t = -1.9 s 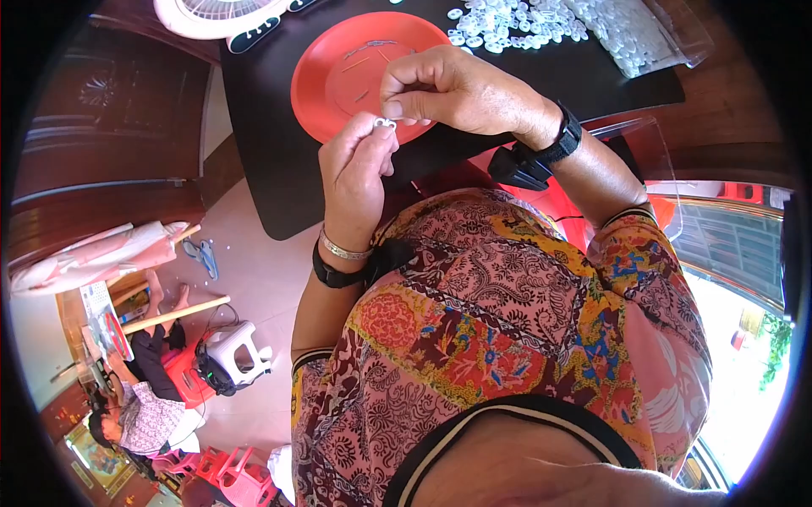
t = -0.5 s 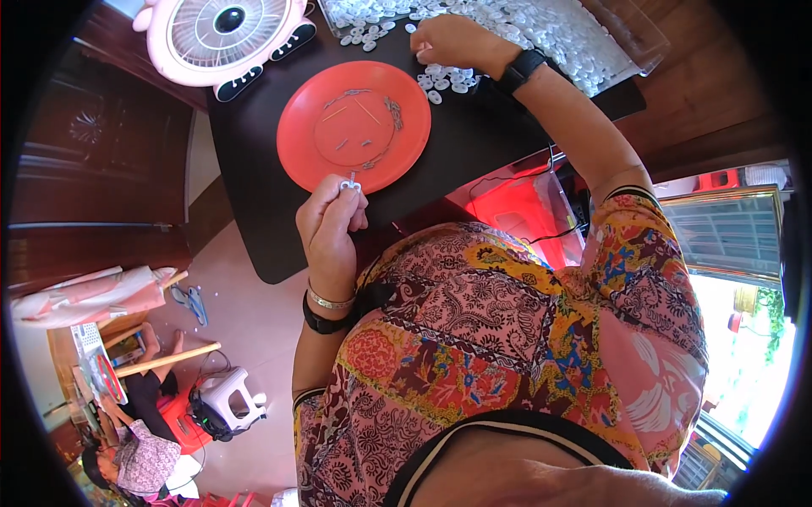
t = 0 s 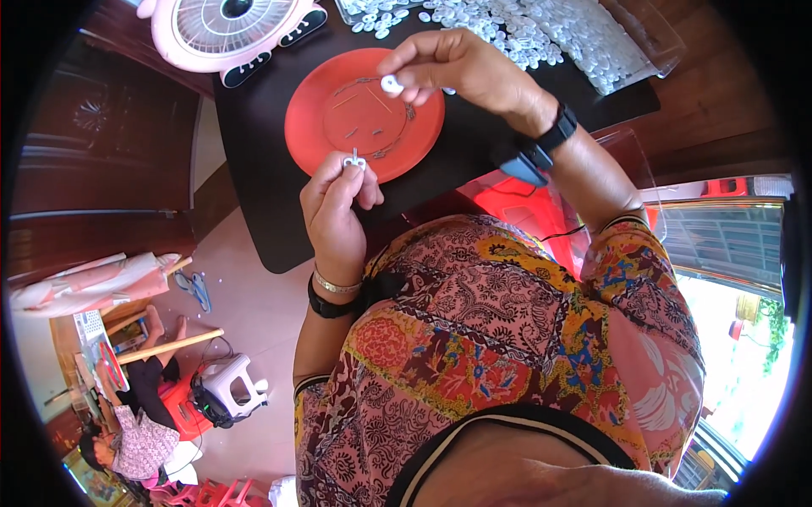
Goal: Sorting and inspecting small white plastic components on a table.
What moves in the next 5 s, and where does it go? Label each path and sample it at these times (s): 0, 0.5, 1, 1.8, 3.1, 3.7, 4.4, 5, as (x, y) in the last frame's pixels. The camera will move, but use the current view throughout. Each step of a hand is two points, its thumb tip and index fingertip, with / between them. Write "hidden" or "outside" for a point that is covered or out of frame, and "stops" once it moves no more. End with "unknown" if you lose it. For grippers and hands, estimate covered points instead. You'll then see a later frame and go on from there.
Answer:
white plastic two-ring insert: (354, 164) (337, 156) (350, 155) (359, 153) (355, 148) (354, 155) (354, 151) hidden
small metal spring: (355, 153) (336, 146) (348, 146) (359, 145) hidden hidden hidden hidden
white oval plastic shell: (392, 85) (363, 152) (364, 128) (359, 136) (358, 140) (357, 152) (354, 150) hidden
left hand: (353, 166)/(371, 182) (331, 161)/(354, 172) (345, 160)/(365, 175) (357, 158)/(373, 173) (343, 146)/(372, 145) (333, 153)/(366, 152) (332, 164)/(364, 170) (338, 179)/(363, 186)
right hand: (401, 80)/(384, 78) (381, 161)/(354, 145) (375, 128)/(364, 125) (371, 137)/(359, 131) (371, 164)/(352, 133) (365, 171)/(347, 146) (370, 166)/(356, 141) outside

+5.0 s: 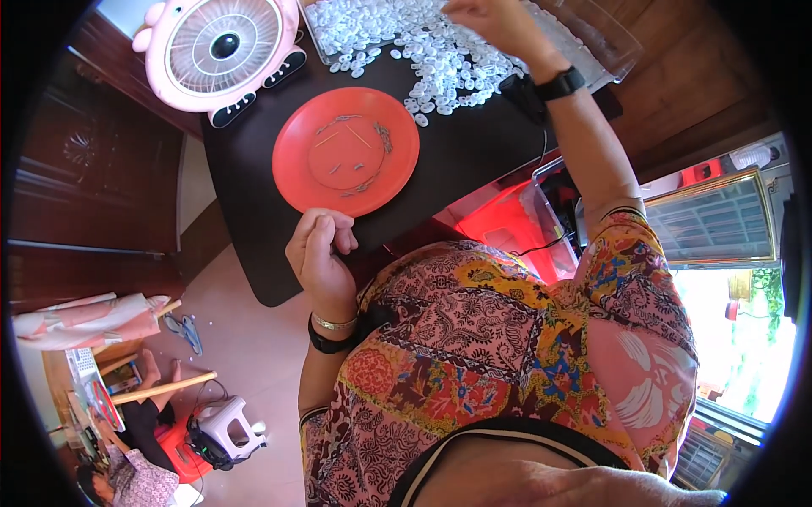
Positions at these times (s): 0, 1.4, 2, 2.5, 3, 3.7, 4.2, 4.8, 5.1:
white plastic two-ring insert: hidden hidden (349, 138) (346, 194) (162, 437) (184, 294) (278, 231) (314, 210) (324, 202)
left hand: (321, 218)/(345, 224) (329, 214)/(352, 225) (340, 186)/(356, 182) (347, 200)/(358, 211) (183, 449)/(210, 411) (184, 307)/(207, 295) (274, 235)/(295, 244) (311, 215)/(330, 225) (323, 206)/(339, 217)
right hand: (453, 18)/(454, 12) (409, 44)/(398, 37) (360, 133)/(351, 130) (361, 195)/(354, 191) (292, 300)/(290, 307) (345, 180)/(331, 175) (356, 158)/(347, 154) (345, 124)/(344, 130) (339, 144)/(348, 158)

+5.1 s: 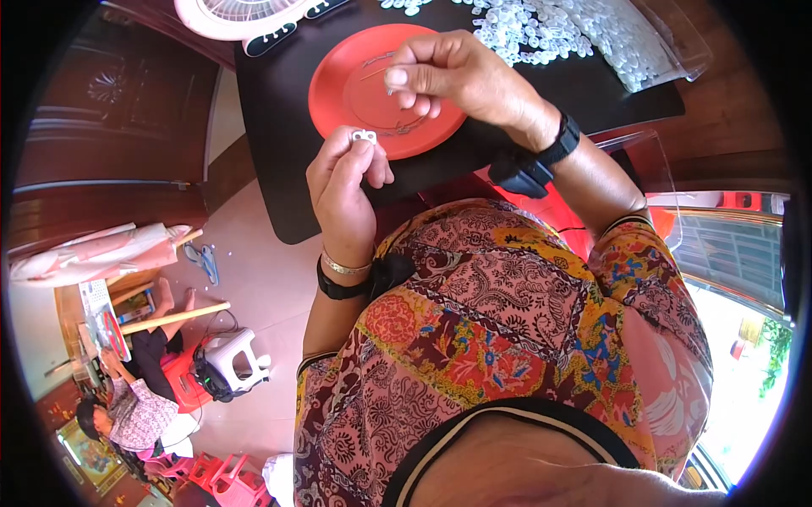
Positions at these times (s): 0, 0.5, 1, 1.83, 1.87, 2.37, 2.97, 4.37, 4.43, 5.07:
white plastic two-ring insert: (364, 137) (378, 141) (384, 156) (366, 155) (368, 154) (381, 155) (383, 135) (387, 143) stops
small metal spring: (390, 91) hidden hidden (367, 145) (369, 144) (382, 145) (384, 124) (389, 133) stops
left hand: (362, 141)/(379, 155) (374, 147)/(381, 167) (382, 158)/(391, 172) (363, 161)/(370, 179) (364, 161)/(371, 178) (374, 161)/(385, 176) (377, 143)/(394, 157) (383, 146)/(392, 163) (385, 146)/(394, 163) (388, 149)/(392, 170)
right hand: (387, 78)/(394, 94) (378, 126)/(385, 135) (382, 147)/(392, 143) (464, 78)/(460, 72) (472, 69)/(468, 62) (483, 53)/(481, 45) (412, 122)/(392, 118) (404, 113)/(393, 111) stops

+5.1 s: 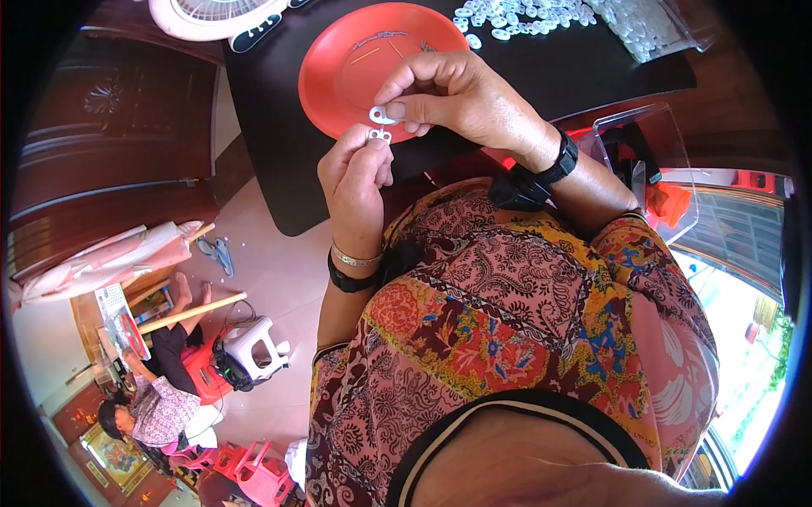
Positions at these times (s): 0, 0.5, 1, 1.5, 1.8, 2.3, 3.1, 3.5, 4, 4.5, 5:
white oval plastic shell: (382, 115) (379, 120) (385, 115) (389, 125) (388, 134) hidden hidden hidden hidden hidden hidden
left hand: (377, 141)/(382, 161) (375, 137)/(386, 153) (375, 131)/(397, 127) (370, 123)/(401, 122) (364, 131)/(394, 130) (367, 143)/(396, 146) (373, 150)/(398, 151) (373, 150)/(399, 152) unknown
right hand: (389, 111)/(381, 109) (390, 130)/(380, 120) (394, 145)/(389, 116) (396, 154)/(380, 119) (395, 149)/(379, 122) (397, 151)/(385, 131) (483, 24)/(478, 16) (476, 22)/(478, 19) (486, 12)/(480, 10) (468, 28)/(464, 22) (438, 124)/(429, 115)

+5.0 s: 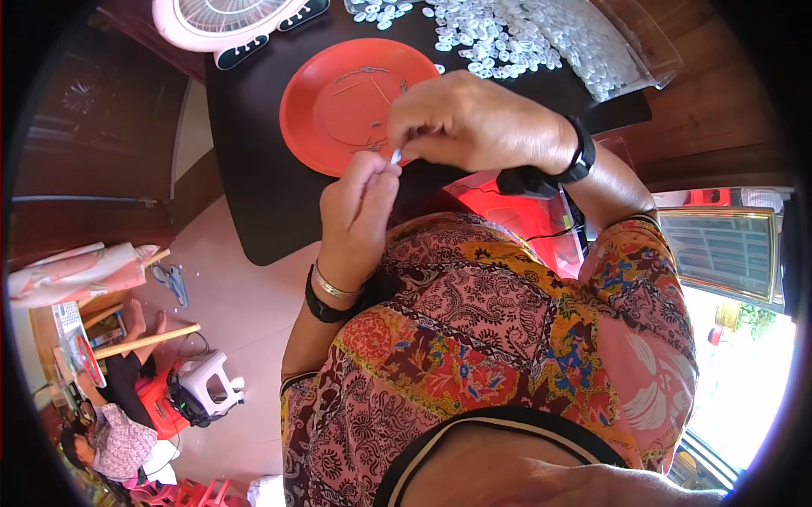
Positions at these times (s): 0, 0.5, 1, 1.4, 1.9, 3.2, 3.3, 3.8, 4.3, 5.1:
white plastic two-ring insert: (396, 157) (373, 177) (365, 179) (360, 180) (354, 181) (352, 158) (353, 157) (354, 161) (363, 163) (355, 167)
left hand: (388, 178)/(391, 177) (375, 182)/(400, 188) (353, 176)/(386, 161) (356, 184)/(381, 191) (348, 187)/(366, 199) (351, 164)/(367, 174) (352, 164)/(368, 173) (353, 166)/(365, 180) (359, 171)/(366, 189) (350, 172)/(362, 189)
right hand: (418, 149)/(410, 139) (391, 173)/(386, 168) (382, 184)/(372, 170) (378, 162)/(367, 154) (365, 67)/(369, 61) (358, 124)/(361, 133) (359, 135)/(362, 142) (363, 141)/(365, 146) (367, 154)/(372, 153) (463, 24)/(461, 19)

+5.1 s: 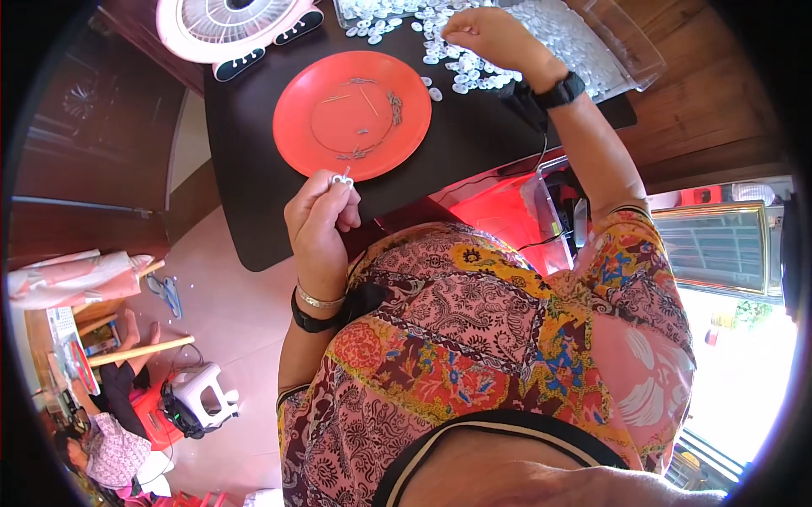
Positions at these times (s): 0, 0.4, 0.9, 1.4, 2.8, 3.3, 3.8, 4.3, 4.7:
white plastic two-ring insert: (343, 181) (340, 185) (343, 181) (343, 181) hidden hidden (342, 121) (317, 139) (317, 147)
small metal spring: (346, 171) (345, 175) (347, 171) (347, 171) hidden hidden (350, 110) (321, 125) (320, 134)
white oval plastic shell: hidden hidden hidden (429, 73) hidden hidden (408, 72) (359, 110) (338, 109)
left hand: (339, 186)/(350, 202) (337, 188)/(350, 204) (337, 185)/(352, 200) (339, 183)/(354, 199) (453, 162)/(437, 163) (478, 193)/(469, 187) (337, 120)/(356, 146) (304, 142)/(331, 163) (308, 151)/(334, 165)
right hand: (446, 39)/(445, 35) (450, 60)/(454, 56) (426, 75)/(422, 67) (429, 73)/(425, 65) (449, 63)/(433, 49) (471, 65)/(458, 54) (424, 71)/(401, 59) (378, 107)/(354, 96) (357, 105)/(337, 102)

